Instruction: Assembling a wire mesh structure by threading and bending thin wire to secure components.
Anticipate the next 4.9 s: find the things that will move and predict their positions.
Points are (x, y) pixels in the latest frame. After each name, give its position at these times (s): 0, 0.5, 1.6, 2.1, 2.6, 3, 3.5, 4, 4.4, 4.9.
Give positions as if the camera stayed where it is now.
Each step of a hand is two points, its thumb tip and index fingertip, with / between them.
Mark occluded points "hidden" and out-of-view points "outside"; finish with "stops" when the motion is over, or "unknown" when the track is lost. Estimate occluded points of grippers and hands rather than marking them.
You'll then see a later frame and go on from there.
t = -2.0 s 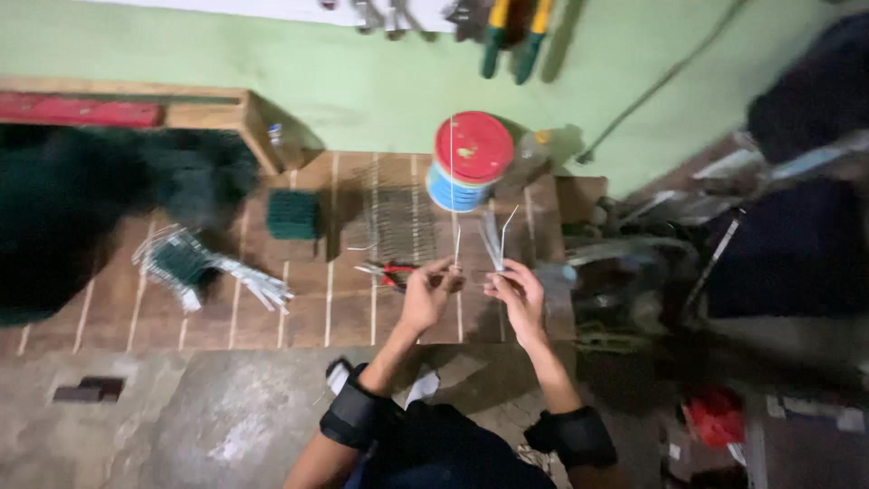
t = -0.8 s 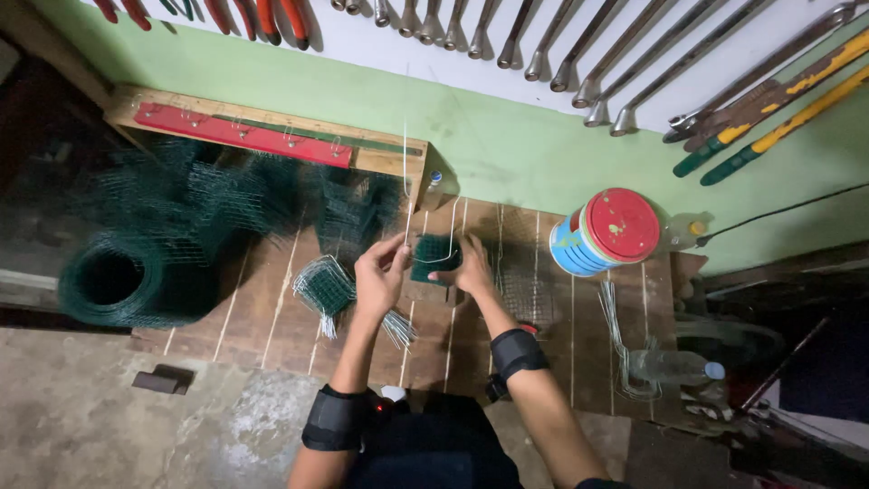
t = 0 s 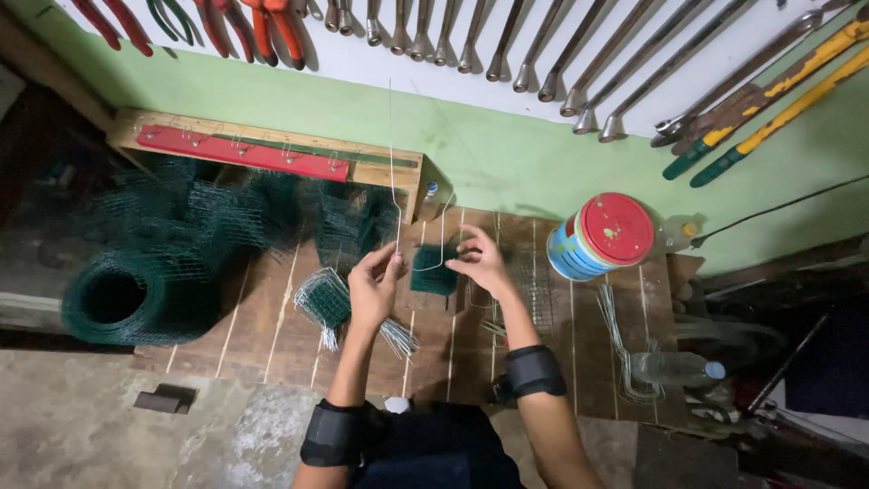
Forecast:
bent silver wire frame: (399, 228) (409, 211) (465, 234) (481, 236) (483, 233) (480, 233) (477, 231) (479, 230) (484, 230) (512, 226)
green wire mesh square: (455, 231) (489, 214) (487, 249) (490, 251) (482, 237) (482, 235) (481, 234) (482, 239) (491, 241) (528, 231)
left hand: (399, 257)/(398, 244) (408, 233)/(408, 219) (456, 257)/(459, 241) (453, 251)/(470, 234) (491, 266)/(432, 210) (487, 265)/(476, 222) (480, 259)/(471, 223) (478, 261)/(446, 213) (476, 264)/(462, 224) (505, 258)/(498, 232)
right hand: (448, 266)/(461, 227) (505, 229)/(513, 203) (513, 264)/(528, 248) (511, 269)/(521, 255) (509, 261)/(510, 248) (530, 255)/(521, 248) (532, 259)/(525, 248) (526, 261)/(521, 253) (535, 257)/(542, 237) (553, 255)/(566, 232)

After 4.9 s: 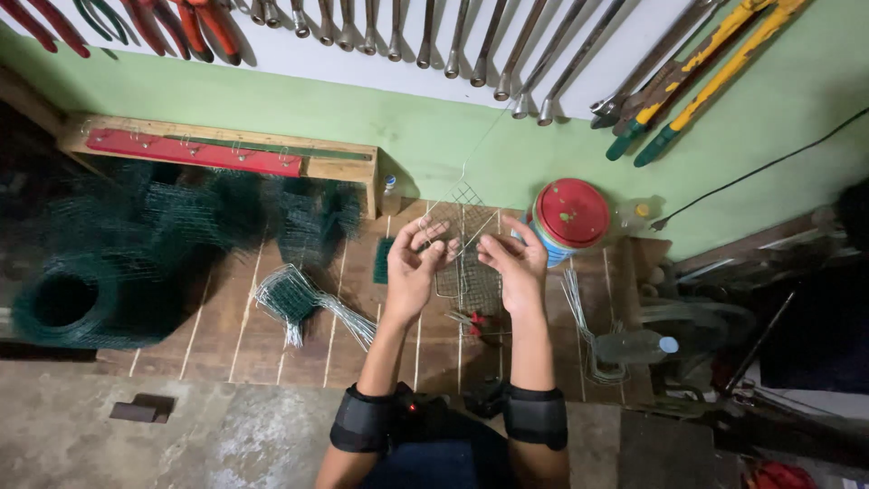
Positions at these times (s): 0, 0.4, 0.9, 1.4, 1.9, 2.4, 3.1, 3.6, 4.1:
bent silver wire frame: (445, 213) (468, 210) (458, 211) (434, 203) (417, 204) (408, 203) (414, 204) stops
green wire mesh square: (462, 217) (485, 213) (470, 219) (443, 209) (424, 215) (412, 218) (417, 228) (424, 232) (426, 231)
left hand: (437, 246)/(430, 219) (464, 245)/(459, 215) (454, 248)/(444, 217) (444, 244)/(405, 199) (435, 254)/(415, 211) (429, 257)/(410, 206) (434, 261)/(412, 207) (438, 263)/(415, 208) (443, 267)/(419, 209)
right hand: (489, 240)/(503, 217) (509, 238)/(519, 222) (495, 236)/(515, 221) (471, 231)/(491, 209) (458, 230)/(467, 214) (464, 221)/(464, 213) (474, 228)/(468, 222) (480, 231)/(471, 222) (481, 230)/(472, 222)

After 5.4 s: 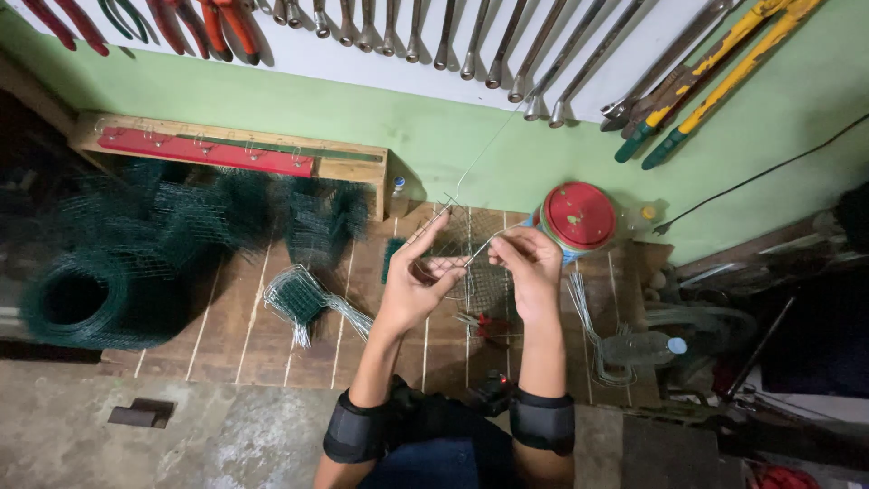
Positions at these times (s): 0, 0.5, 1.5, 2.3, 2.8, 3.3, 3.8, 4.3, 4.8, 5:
bent silver wire frame: (449, 206) (449, 213) (411, 206) (420, 199) (431, 203) (445, 220) (428, 202) (439, 217) (426, 200) (426, 201)
green wire mesh square: (452, 235) (450, 241) (414, 243) (422, 237) (433, 242) (445, 254) (430, 239) stops
red-handled needle-nose pliers: (481, 323) (481, 323) (477, 325) (478, 280) (478, 260) (485, 267) (482, 255) (465, 266) (475, 259) (477, 260)
left hand: (456, 271)/(445, 214) (457, 276)/(448, 221) (421, 272)/(404, 217) (429, 265)/(414, 208) (435, 272)/(422, 214) (429, 287)/(434, 224) (428, 269)/(419, 213) (426, 260)/(431, 226) (427, 269)/(414, 214) (428, 275)/(414, 213)
right hand: (499, 243)/(506, 234) (497, 245)/(509, 241) (464, 330)/(470, 309) (491, 268)/(475, 276) (480, 258)/(481, 260) (484, 262)/(489, 249) (482, 259)/(486, 259) (474, 258)/(464, 270) (478, 261)/(477, 262) (480, 262)/(483, 262)

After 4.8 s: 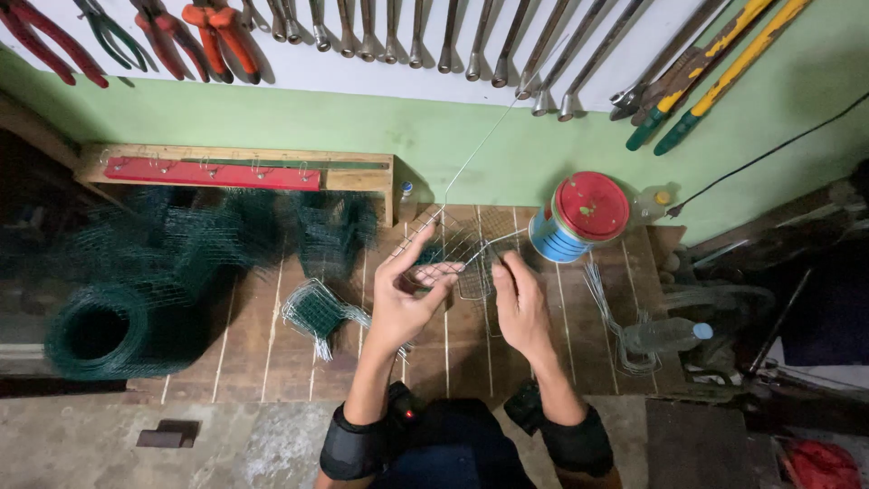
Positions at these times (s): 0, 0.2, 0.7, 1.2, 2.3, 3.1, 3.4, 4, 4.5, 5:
bent silver wire frame: (443, 209) (442, 209) (444, 213) (455, 218) (535, 218) (556, 222) (553, 221) (549, 226) (545, 225) (520, 224)
green wire mesh square: (447, 247) (448, 249) (448, 255) (459, 260) (539, 215) (556, 223) (550, 224) (549, 223) (546, 222) (524, 220)
red-handled needle-nose pliers: (497, 265) (501, 267) (507, 269) (509, 273) (586, 251) (610, 251) (606, 252) (600, 250) (594, 247) (570, 242)
left hand: (448, 278)/(431, 223) (449, 284)/(431, 222) (451, 288)/(433, 225) (460, 294)/(444, 229) (538, 260)/(536, 223) (547, 275)/(550, 226) (544, 278)/(541, 229) (534, 269)/(527, 230) (531, 270)/(522, 238) (494, 254)/(492, 232)
right hand: (498, 266)/(497, 267) (501, 267)/(503, 266) (496, 272)/(508, 254) (509, 276)/(507, 268) (568, 246)/(563, 248) (584, 247)/(583, 253) (581, 251)/(581, 253) (579, 251)/(575, 252) (573, 247)/(571, 249) (555, 242)/(552, 241)

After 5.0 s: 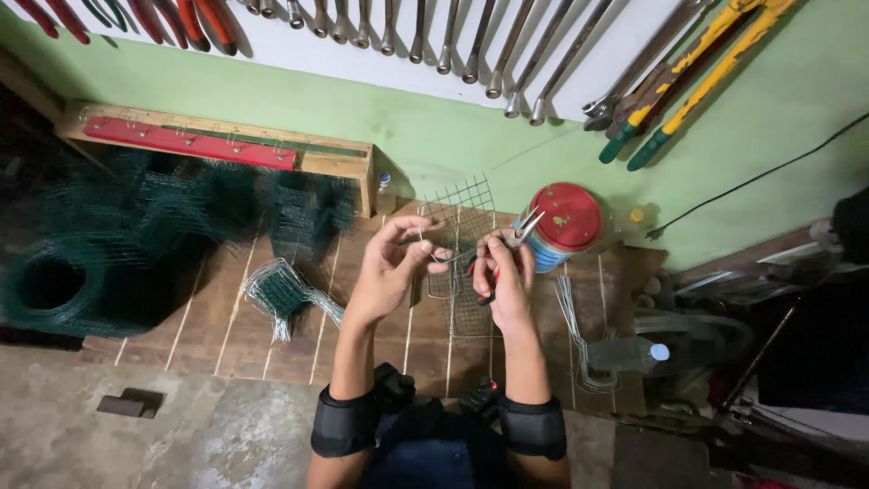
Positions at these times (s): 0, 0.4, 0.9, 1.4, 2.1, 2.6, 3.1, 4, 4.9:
bent silver wire frame: (459, 217) (429, 211) (399, 210) (399, 220) (388, 223) (386, 222) (382, 224) (376, 243) (379, 243)
green wire mesh square: (463, 213) (442, 229) (425, 208) (436, 215) (431, 198) (427, 199) (424, 199) (418, 216) (420, 215)
red-handled needle-nose pliers: (511, 240) (491, 246) (482, 237) (500, 232) (488, 232) (484, 233) (476, 237) (468, 251) (469, 254)
left hand: (426, 244)/(428, 222) (402, 240)/(407, 218) (407, 235)/(399, 227) (412, 248)/(409, 232) (416, 236)/(412, 231) (416, 235)/(409, 231) (412, 237)/(405, 231) (412, 253)/(406, 247) (410, 255)/(406, 248)
right hand: (495, 240)/(494, 238) (472, 244)/(472, 242) (453, 231)/(462, 218) (469, 229)/(472, 213) (457, 227)/(463, 209) (455, 224)/(460, 204) (444, 234)/(465, 201) (439, 243)/(461, 210) (441, 246)/(464, 214)

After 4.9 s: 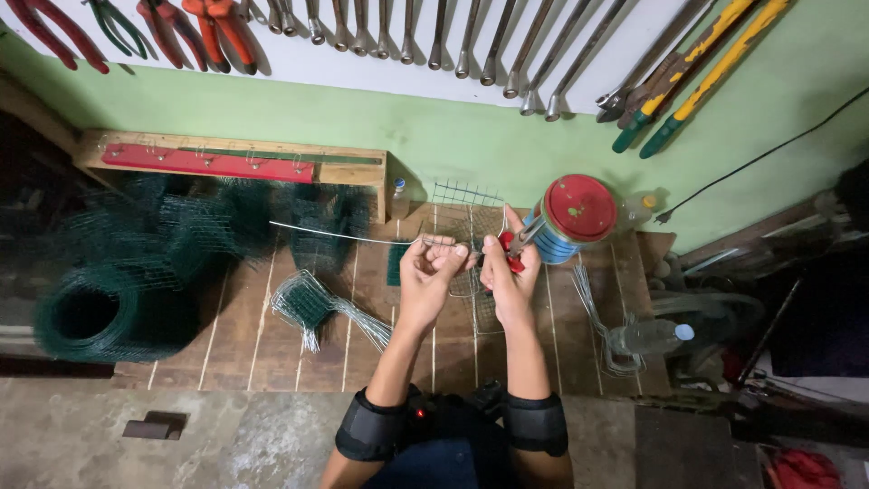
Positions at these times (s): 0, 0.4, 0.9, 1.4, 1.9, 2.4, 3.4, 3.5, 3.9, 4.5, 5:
bent silver wire frame: (428, 242) (424, 244) (423, 247) (414, 247) (412, 248) (418, 250) (404, 253) (405, 252) stops
green wire mesh square: (466, 212) (465, 212) (462, 215) (452, 213) (448, 214) (453, 214) (438, 217) (440, 217) (449, 217) (447, 215) (437, 212)
red-handled needle-nose pliers: (516, 246) (515, 248) (512, 249) (507, 257) (495, 276) (506, 269) (480, 258) (480, 259) (481, 258) (489, 257) (487, 251)
left hand: (459, 250)/(454, 244) (459, 251)/(452, 246) (455, 254)/(448, 249) (446, 249)/(436, 242) (444, 251)/(434, 243) (446, 251)/(437, 245) (444, 247)/(434, 245) (446, 244)/(435, 242) (450, 244)/(439, 242) (456, 245)/(445, 243) (447, 244)/(436, 242)
right hand: (489, 240)/(507, 208) (490, 243)/(507, 209) (487, 245)/(503, 212) (471, 258)/(491, 221) (464, 258)/(481, 248) (472, 256)/(489, 253) (466, 248)/(462, 255) (468, 245)/(466, 261) (469, 244)/(466, 260) (473, 250)/(471, 253) (465, 244)/(463, 243)

